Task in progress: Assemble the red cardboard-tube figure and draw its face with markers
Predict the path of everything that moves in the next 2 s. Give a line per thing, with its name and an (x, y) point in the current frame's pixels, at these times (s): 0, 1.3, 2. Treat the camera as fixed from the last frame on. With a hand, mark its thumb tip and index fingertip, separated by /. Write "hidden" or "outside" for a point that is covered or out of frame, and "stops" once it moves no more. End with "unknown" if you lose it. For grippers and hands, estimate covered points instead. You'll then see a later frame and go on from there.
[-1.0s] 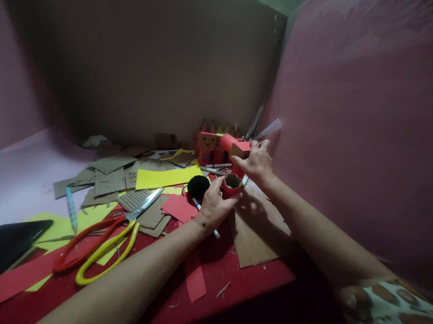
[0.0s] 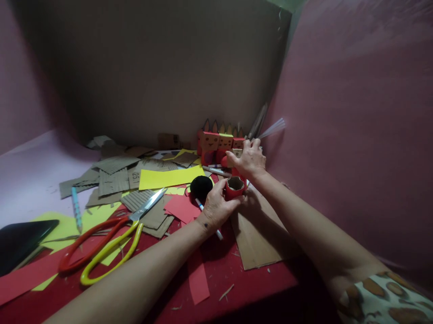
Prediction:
red tube figure with cardboard head: (231, 163) (260, 168) (260, 168)
short red cardboard tube: (235, 188) (242, 193) (256, 208)
pink hot glue gun: hidden (328, 215) (309, 205)
left hand: (242, 197)/(238, 186) (253, 205)/(246, 189) (258, 218)/(249, 194)
right hand: (227, 153)/(242, 146) (325, 233)/(318, 223) (300, 236)/(294, 222)

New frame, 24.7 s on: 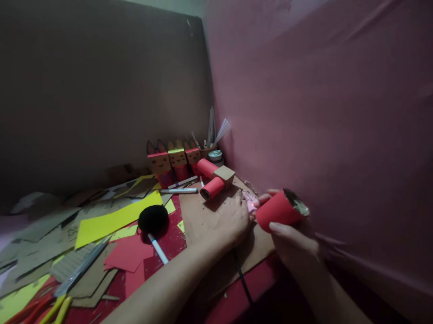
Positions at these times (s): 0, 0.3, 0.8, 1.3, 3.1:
red tube figure with cardboard head: (216, 177) (216, 177) (218, 171) (180, 183) hidden
short red cardboard tube: (281, 212) (268, 222) (262, 227) (257, 224) (224, 220)
left hand: (251, 209)/(249, 203) (224, 207)/(228, 203) (218, 186)/(217, 171) (176, 194)/(180, 185) unknown
right hand: (269, 221)/(273, 194) (257, 231)/(256, 212) (253, 239)/(254, 215) (245, 238)/(247, 212) (212, 233)/(218, 215)

